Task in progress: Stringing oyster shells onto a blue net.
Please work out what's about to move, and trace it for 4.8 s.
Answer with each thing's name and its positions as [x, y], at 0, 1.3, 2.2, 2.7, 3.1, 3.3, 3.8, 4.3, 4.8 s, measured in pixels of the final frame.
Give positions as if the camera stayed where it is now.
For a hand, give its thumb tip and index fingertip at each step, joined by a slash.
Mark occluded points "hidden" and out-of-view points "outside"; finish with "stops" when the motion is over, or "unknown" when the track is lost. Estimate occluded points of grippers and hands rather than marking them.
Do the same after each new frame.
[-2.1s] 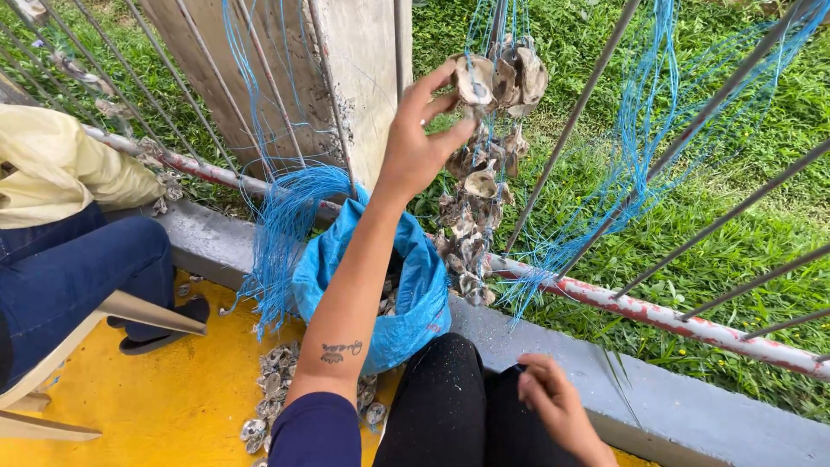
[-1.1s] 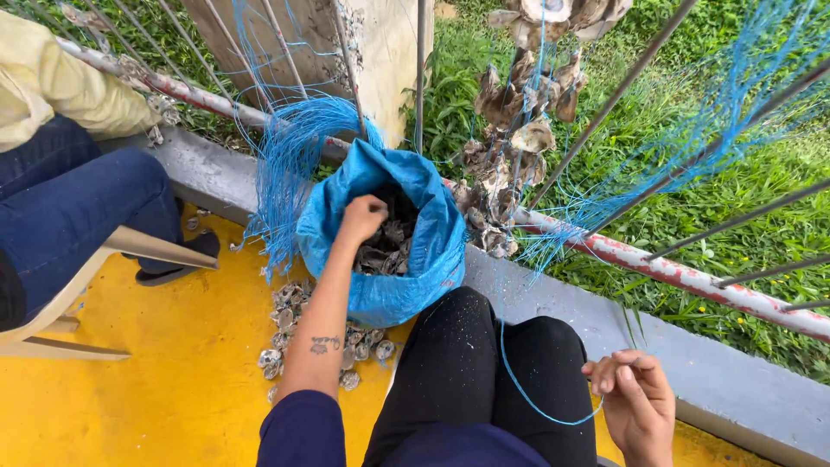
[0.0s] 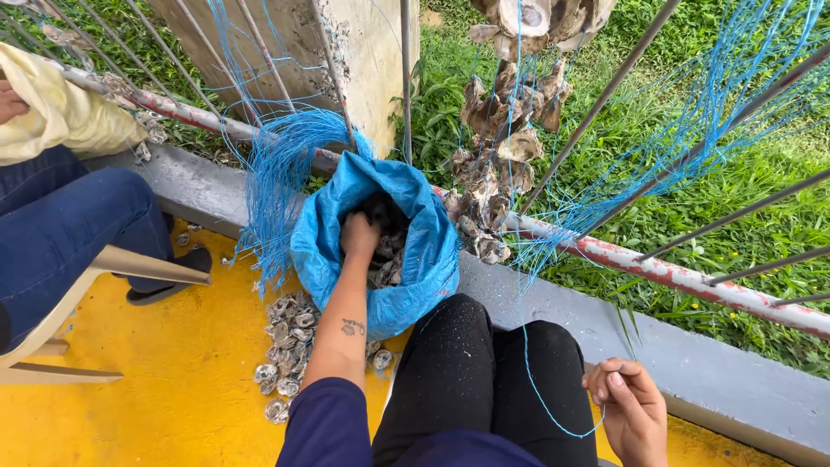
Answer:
blue nylon string: [524, 324] [535, 232] [538, 194] [502, 183] [492, 165] [485, 154] [464, 118] [454, 115] [438, 123]
white oval oyster shell: hidden [395, 191] [431, 163] [438, 184] [420, 174] [471, 179] [541, 190] [571, 211] [577, 218]
left hand: [378, 223]/[367, 218] [399, 190]/[394, 182] [411, 175]/[418, 154] [445, 193]/[445, 156] [413, 180]/[411, 155] [457, 177]/[460, 158] [534, 181]/[545, 163] [563, 194]/[572, 179] [571, 201]/[578, 185]
right hand: [617, 381]/[606, 368] [689, 345]/[678, 341] [630, 276]/[632, 266] [597, 263]/[597, 254] [813, 273]/[818, 264] [702, 244]/[704, 244] [621, 206]/[632, 204] [627, 203]/[632, 205] [605, 207]/[610, 198]

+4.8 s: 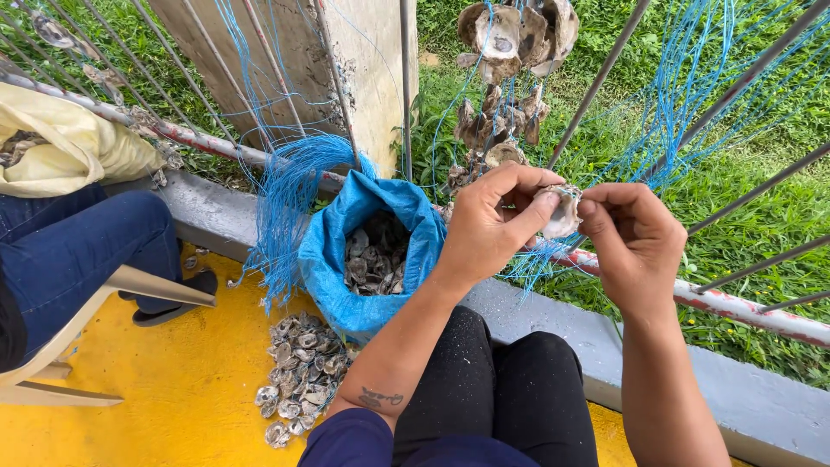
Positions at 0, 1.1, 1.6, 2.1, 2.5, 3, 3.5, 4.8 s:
blue nylon string: [438, 136] [548, 194] [577, 249] [584, 282] [577, 292] [548, 293] [521, 294] [523, 269]
white oval oyster shell: [559, 211] [558, 222] [544, 247] [497, 239] [493, 205] [496, 171] [507, 166] [500, 153]
left hand: [553, 197]/[558, 184] [570, 219]/[559, 184] [549, 238]/[554, 227] [503, 234]/[504, 215] [494, 199]/[492, 182] [493, 165]/[499, 142] [502, 160]/[513, 151] [510, 148]/[508, 138]
right hand: [585, 205]/[588, 198] [559, 211]/[559, 204] [606, 259]/[605, 251] outside/[810, 402] outside unknown

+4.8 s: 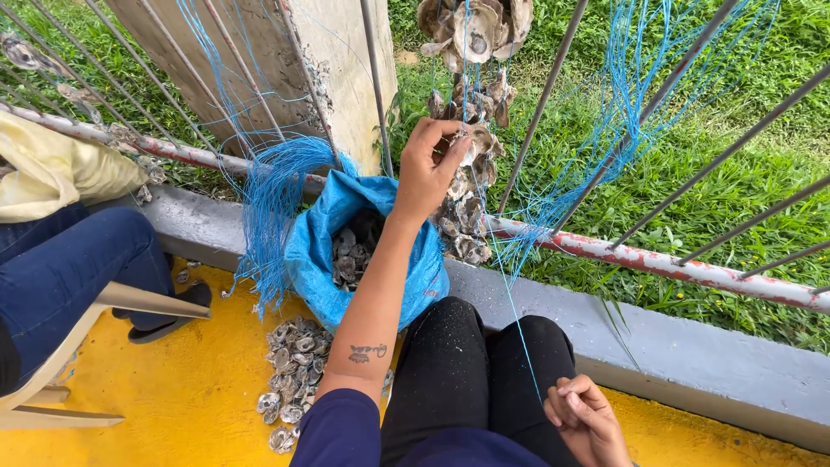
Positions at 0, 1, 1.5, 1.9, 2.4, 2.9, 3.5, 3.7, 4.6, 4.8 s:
blue nylon string: [499, 259] [460, 96] [446, 96] [445, 110] [544, 40] [534, 41] [464, 94] [472, 164] [484, 250] [481, 244]
white oval oyster shell: [460, 147] [459, 147] [450, 152] [449, 148] [458, 148] [463, 150] [465, 149] [467, 147] [491, 146] [488, 146]
left hand: [468, 141]/[467, 131] [464, 139]/[455, 134] [455, 141]/[447, 140] [453, 139]/[442, 136] [465, 143]/[456, 131] [462, 138]/[459, 131] [464, 138]/[458, 131] [464, 134]/[459, 128] [490, 138]/[485, 120] [485, 134]/[482, 123]
right hand: [574, 396]/[566, 396] [626, 235]/[631, 228] [469, 78]/[432, 60] [462, 83]/[451, 79] [474, 110]/[450, 106] [478, 128]/[489, 121] [467, 135]/[475, 142] [485, 223]/[485, 228] [488, 414]/[479, 408] [488, 429]/[474, 423]

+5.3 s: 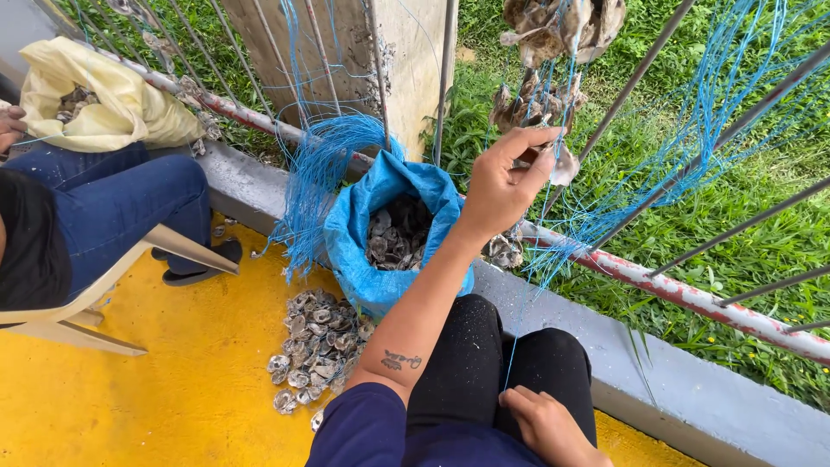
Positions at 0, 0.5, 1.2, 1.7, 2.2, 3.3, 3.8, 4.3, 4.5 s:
blue nylon string: [537, 246] [528, 249] [522, 252] [472, 290] [557, 256] [583, 278] [578, 278] [568, 274] [571, 277]
white oval oyster shell: [560, 165] [556, 169] [550, 159] [543, 120] stops
left hand: [547, 154]/[558, 130] [550, 157]/[560, 133] [545, 145]/[554, 131] [436, 210]/[431, 188] [408, 225]/[403, 217] [397, 243]/[398, 227] [413, 261]/[412, 255] [425, 256]/[426, 248] [420, 262]/[423, 251]
right hand: [518, 413]/[504, 402] [512, 427]/[497, 416] [510, 420]/[492, 402] [551, 366]/[550, 357] [750, 411]/[748, 429] [801, 427]/[784, 427] [785, 423]/[765, 425] [754, 408]/[735, 413] [756, 411]/[738, 414]

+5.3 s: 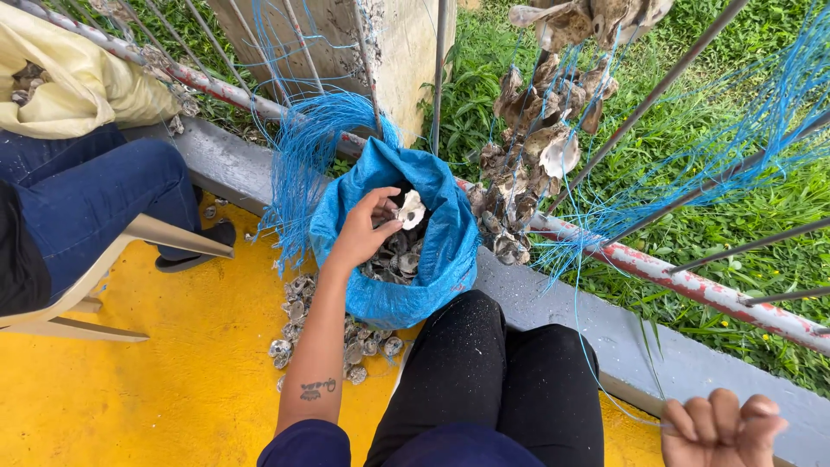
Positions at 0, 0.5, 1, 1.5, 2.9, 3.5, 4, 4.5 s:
blue nylon string: [577, 279] [604, 232] [593, 227] [552, 189] [527, 207] [536, 248] [561, 237] [576, 298]
cream pointed oyster shell: [410, 210] [401, 175] [421, 190] [449, 191] [528, 226] [536, 261] [555, 277] [557, 260]
left hand: [401, 228]/[399, 195] [388, 187]/[376, 171] [413, 179]/[404, 162] [447, 189]/[449, 172] [523, 222]/[518, 206] [559, 281]/[559, 238] [570, 283]/[565, 267] [571, 261]/[567, 249]
right hand: [778, 427]/[756, 430] [612, 351]/[604, 342] [567, 298]/[562, 287] [544, 223]/[541, 216] [515, 244]/[531, 197] [550, 252]/[550, 248] [650, 380]/[644, 370] [663, 457]/[654, 445]

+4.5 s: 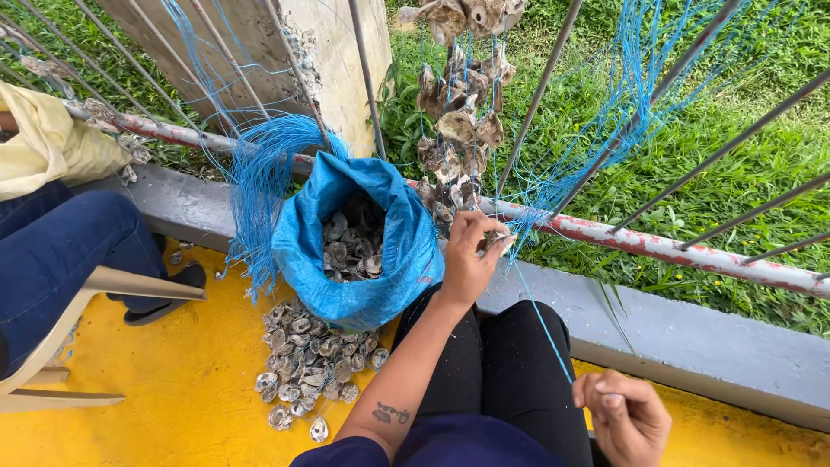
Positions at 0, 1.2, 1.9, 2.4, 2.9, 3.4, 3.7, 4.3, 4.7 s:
blue nylon string: [519, 272] [488, 247] [461, 192] [463, 174] [475, 194] [460, 197] [466, 243] [472, 259] [480, 266]
cream pointed oyster shell: [497, 241] [471, 202] [463, 239] [460, 241] [464, 237] [459, 236] [469, 236] [481, 237] [488, 248]
left hand: [509, 240]/[503, 229] [476, 196]/[461, 178] [474, 244]/[461, 227] [468, 248]/[457, 229] [474, 242]/[465, 223] [471, 241]/[462, 225] [479, 237]/[468, 221] [484, 230]/[470, 214] [490, 240]/[478, 227]
right hand: [615, 401]/[605, 392] [575, 355]/[568, 347] [495, 211]/[481, 200] [473, 221]/[462, 200] [481, 224]/[462, 206] [485, 271]/[465, 267] [468, 366]/[467, 350] [453, 420]/[456, 412] [461, 393]/[462, 391]

